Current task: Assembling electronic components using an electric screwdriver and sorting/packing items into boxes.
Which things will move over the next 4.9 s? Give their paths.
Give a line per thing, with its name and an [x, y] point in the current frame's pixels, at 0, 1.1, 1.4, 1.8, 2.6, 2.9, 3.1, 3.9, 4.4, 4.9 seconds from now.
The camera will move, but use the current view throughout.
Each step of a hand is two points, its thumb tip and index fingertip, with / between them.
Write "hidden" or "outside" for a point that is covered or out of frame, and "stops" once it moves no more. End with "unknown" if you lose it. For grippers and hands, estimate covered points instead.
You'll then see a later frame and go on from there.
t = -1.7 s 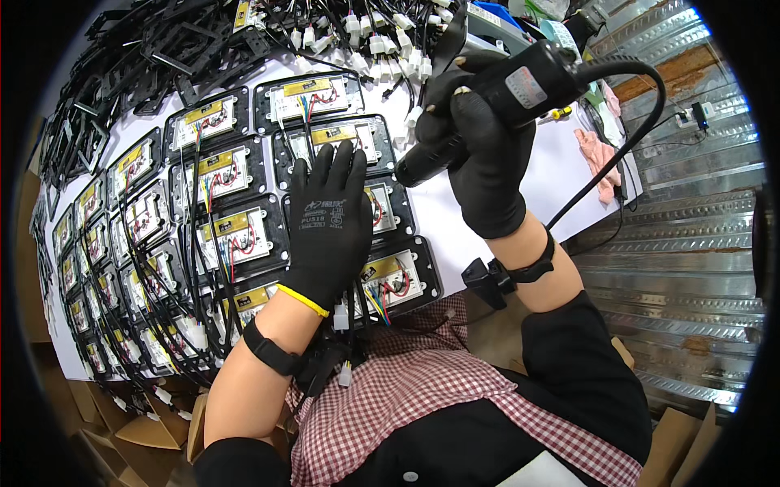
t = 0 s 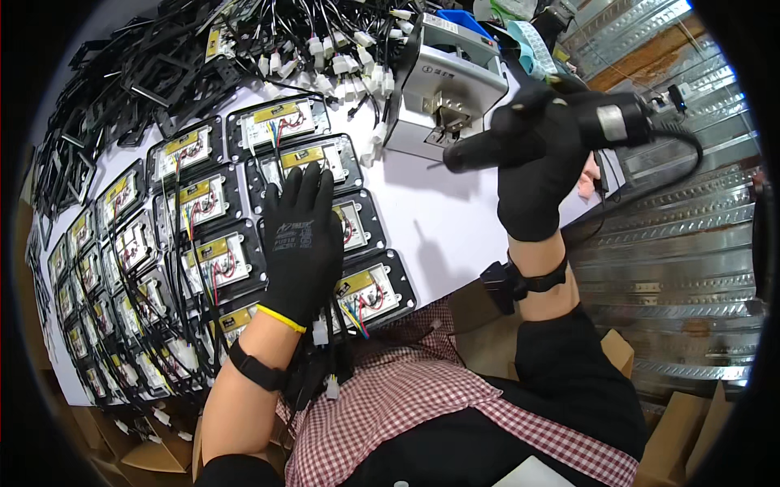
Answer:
black corded electric screwdriver: [548, 134] [575, 126] [549, 109] [511, 52] [503, 147] stops
yellow and black hand screwdriver: [522, 115] [522, 115] [522, 115] [522, 115] [522, 115] [516, 115] [557, 106] [481, 191] [467, 184] [476, 182]
left hand: [326, 216]/[329, 178] [327, 214]/[325, 177] [321, 218]/[319, 180] [326, 219]/[327, 181] [309, 219]/[308, 180] [317, 220]/[319, 178] unknown
right hand: [558, 106]/[553, 76] [594, 105]/[596, 84] [537, 71]/[533, 63] [494, 74]/[495, 46] [520, 102]/[509, 104] [529, 113]/[526, 106] [553, 129]/[567, 112] [483, 224]/[497, 198] [462, 220]/[472, 188] [478, 215]/[483, 188]

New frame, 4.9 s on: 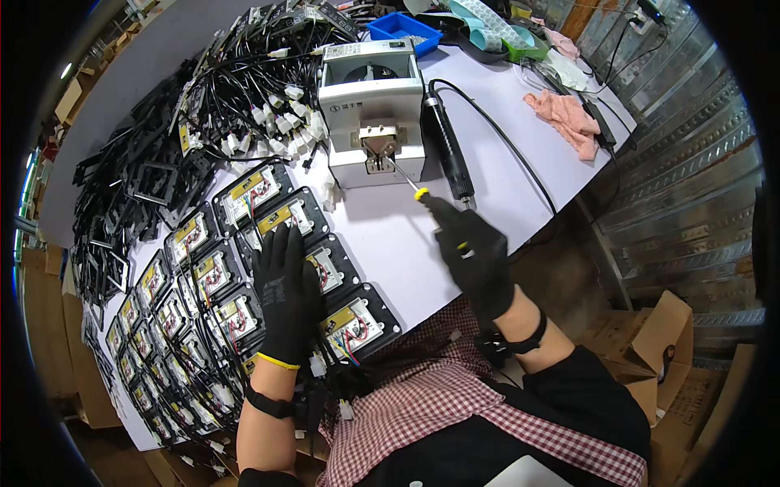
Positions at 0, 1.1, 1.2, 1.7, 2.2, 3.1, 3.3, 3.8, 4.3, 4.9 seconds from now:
yellow and black hand screwdriver: [425, 198] [403, 21] [405, 20] [393, 27] [384, 28] [423, 59] [430, 164] [418, 164] [409, 167] [407, 157]
right hand: [442, 229]/[437, 201] [427, 35]/[427, 34] [428, 33]/[429, 33] [420, 40]/[418, 36] [411, 41]/[412, 38] [467, 78]/[459, 57] [462, 176]/[452, 156] [449, 178]/[440, 164] [453, 189]/[435, 173] [449, 171]/[440, 156]

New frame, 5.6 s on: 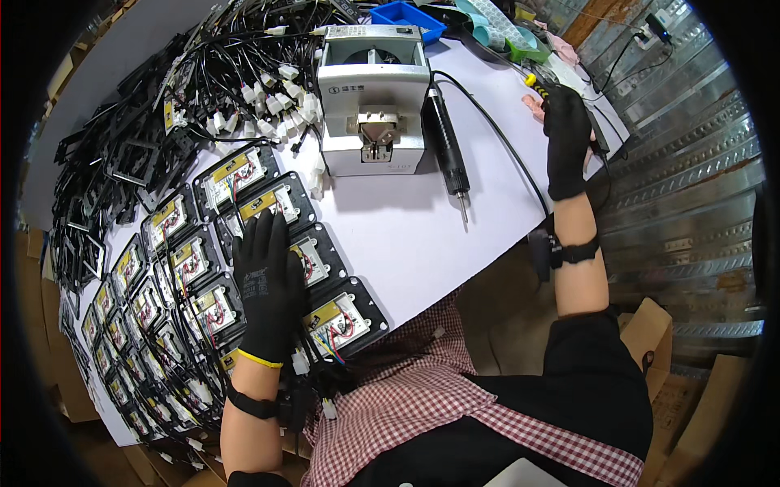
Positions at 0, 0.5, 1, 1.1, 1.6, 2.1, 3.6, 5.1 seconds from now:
black corded electric screwdriver: [447, 145] [448, 143] [531, 88] [537, 108] [500, 185] [490, 197] [541, 138] [468, 225]
yellow and black hand screwdriver: [534, 83] [493, 106] stops
left hand: [287, 256]/[279, 220] [286, 255]/[281, 218] [290, 255]/[281, 218] [289, 256]/[280, 218] [289, 256]/[280, 219] [286, 254]/[278, 219] [344, 245]/[356, 251] [364, 286]/[370, 293]
right hand: [543, 97]/[539, 95] [434, 146]/[455, 132] [541, 85]/[508, 57] [516, 115]/[523, 76] [416, 184]/[449, 140] [409, 191]/[434, 146] [504, 135]/[508, 118] [510, 151]/[435, 187]

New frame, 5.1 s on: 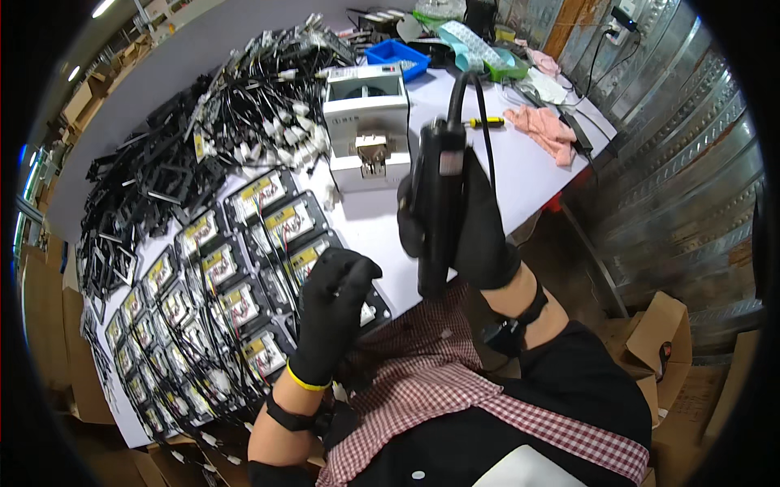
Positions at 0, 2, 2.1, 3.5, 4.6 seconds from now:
black corded electric screwdriver: [439, 207] [477, 223] [477, 221] [431, 221] [432, 215]
left hand: [364, 266]/[370, 275] [453, 322]/[438, 294] [450, 319]/[434, 291] [433, 328]/[417, 314] [379, 306]/[376, 289]
right hand: [467, 148]/[410, 180] [543, 193]/[505, 197] [538, 191]/[500, 194] [456, 182]/[428, 181] [472, 174]/[434, 173]

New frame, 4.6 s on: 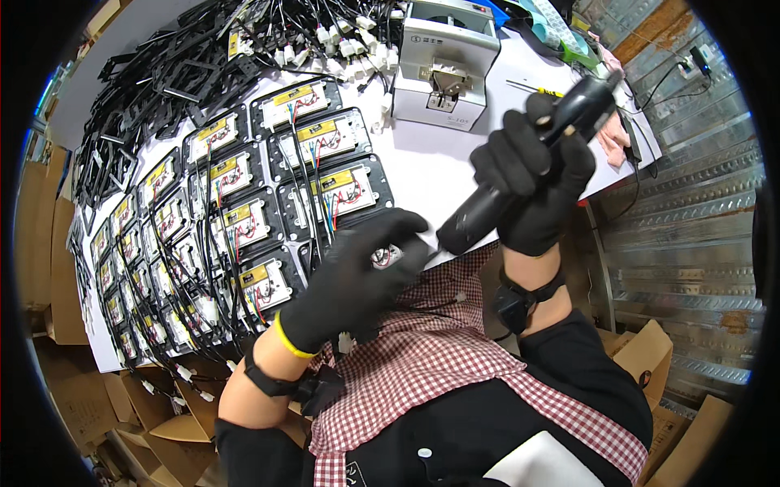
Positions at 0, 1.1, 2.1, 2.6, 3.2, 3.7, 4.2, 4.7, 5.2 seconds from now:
black corded electric screwdriver: [526, 164] [423, 121] [523, 102] [465, 206] [484, 175] [512, 64] [454, 156] [441, 168] [525, 38]
left hand: [427, 254]/[422, 233] [349, 218]/[351, 190] [368, 243]/[350, 189] [374, 241]/[351, 189] [371, 243]/[349, 190] [368, 242]/[348, 188] [373, 241]/[351, 189] [372, 241]/[349, 188] [369, 246]/[351, 192]
right hand: [581, 136]/[543, 119] [358, 162]/[370, 144] [515, 57]/[493, 44] [438, 228]/[434, 189] [474, 182]/[446, 167] [477, 48]/[476, 28] [414, 164]/[411, 141] [384, 195]/[389, 171] [491, 13]/outside

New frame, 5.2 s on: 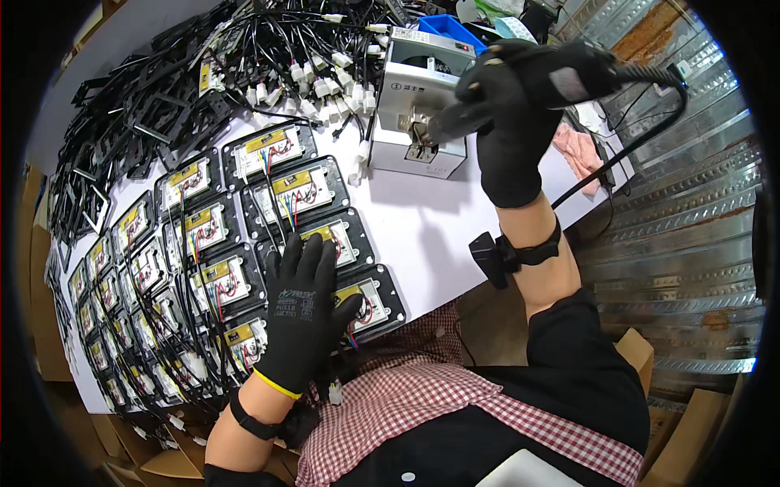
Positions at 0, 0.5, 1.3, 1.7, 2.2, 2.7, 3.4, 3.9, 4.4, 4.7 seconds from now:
black corded electric screwdriver: [518, 95] [413, 101] [374, 114] [361, 118] [498, 93] [500, 89] [358, 88] [353, 90] [392, 83] [501, 83]
left hand: [352, 299]/[332, 247] [303, 177]/[286, 145] stops
right hand: [486, 68]/[495, 49] [367, 93]/[371, 67] [330, 122]/[334, 96] [320, 132]/[323, 107] [466, 67]/[477, 49] [459, 76]/[472, 52] [321, 88]/[326, 69] [315, 96]/[321, 77] [361, 89]/[362, 63] [464, 59]/[480, 39]

